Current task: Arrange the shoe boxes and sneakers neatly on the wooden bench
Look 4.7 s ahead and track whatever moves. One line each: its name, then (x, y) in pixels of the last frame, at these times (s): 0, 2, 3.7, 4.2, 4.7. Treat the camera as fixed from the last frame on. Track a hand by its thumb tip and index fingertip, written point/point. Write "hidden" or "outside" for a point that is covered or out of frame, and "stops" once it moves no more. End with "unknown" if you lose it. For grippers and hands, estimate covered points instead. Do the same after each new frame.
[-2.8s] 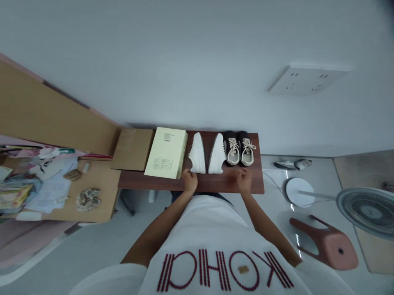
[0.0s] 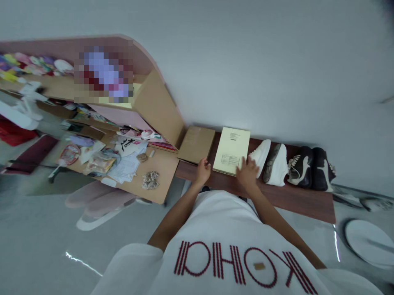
brown cardboard shoe box: (196, 145) (198, 145) (194, 138) (201, 139) (195, 141)
left hand: (209, 165)/(207, 159) (182, 146)/(188, 150) (186, 149)/(190, 152) (188, 151)/(189, 153) unknown
right hand: (237, 169)/(242, 157) (203, 151)/(209, 149) (194, 147)/(200, 145) (203, 148)/(210, 143) (201, 152)/(208, 151)

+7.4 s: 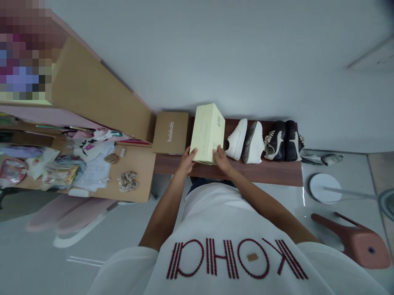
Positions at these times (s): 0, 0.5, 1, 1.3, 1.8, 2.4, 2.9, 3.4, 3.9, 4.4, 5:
white sneaker: (237, 140) (237, 140) (237, 140) (237, 140) (237, 140) (237, 140) (237, 140) (240, 139) (233, 134) stops
white sneaker: (254, 143) (254, 143) (254, 143) (254, 143) (254, 143) (254, 143) (255, 143) (252, 140) (251, 135) stops
left hand: (196, 148)/(195, 146) (198, 149)/(197, 145) (198, 148)/(202, 152) (195, 151)/(195, 152) (192, 153)/(190, 148) (192, 153)/(190, 149) (220, 153)/(215, 145) (241, 156)/(234, 151) (239, 151)/(239, 150) (237, 149)/(238, 149) (272, 160)/(269, 152)

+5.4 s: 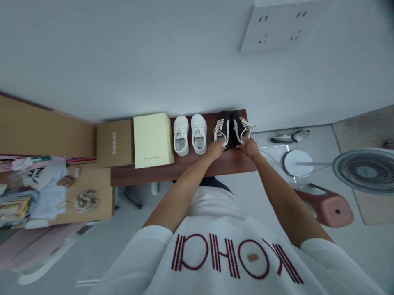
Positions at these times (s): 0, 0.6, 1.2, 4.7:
left hand: (224, 150)/(223, 147) (227, 146)/(227, 145) (230, 143)/(229, 139) (144, 162)/(140, 152)
right hand: (236, 146)/(240, 143) (235, 147)/(237, 144) (236, 141)/(237, 137) (153, 149)/(155, 144)

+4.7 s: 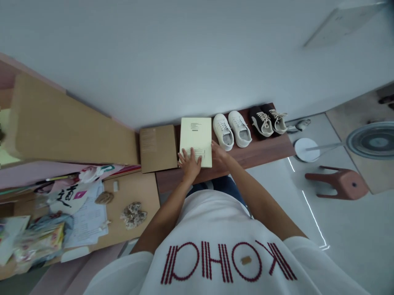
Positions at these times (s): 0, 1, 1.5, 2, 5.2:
black sneaker with cream laces: (261, 121) (261, 121) (265, 117) (266, 126) (257, 131)
black sneaker with cream laces: (275, 119) (275, 119) (285, 112) (283, 118) (268, 125)
left hand: (200, 158)/(192, 150) (231, 151)/(224, 146) (269, 128)/(269, 127) (273, 141)/(263, 137) unknown
right hand: (210, 143)/(207, 140) (269, 138)/(268, 137) (288, 125)/(287, 127) (285, 130)/(283, 131) (175, 158)/(183, 149)

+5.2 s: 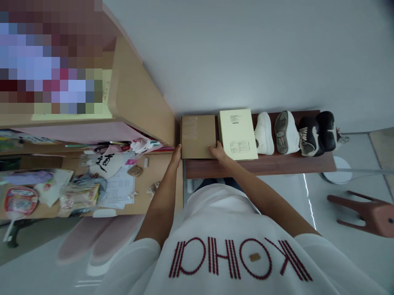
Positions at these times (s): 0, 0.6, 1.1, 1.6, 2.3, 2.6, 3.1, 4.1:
brown cardboard shoe box: (198, 137) (199, 137) (198, 132) (193, 129) (202, 133) stops
right hand: (208, 147)/(216, 140) (205, 147)/(210, 141) (205, 144)/(214, 138) (199, 145)/(204, 137) (216, 147)/(216, 137) (219, 145)/(216, 141) (210, 146)/(217, 143) (212, 149)/(219, 142)

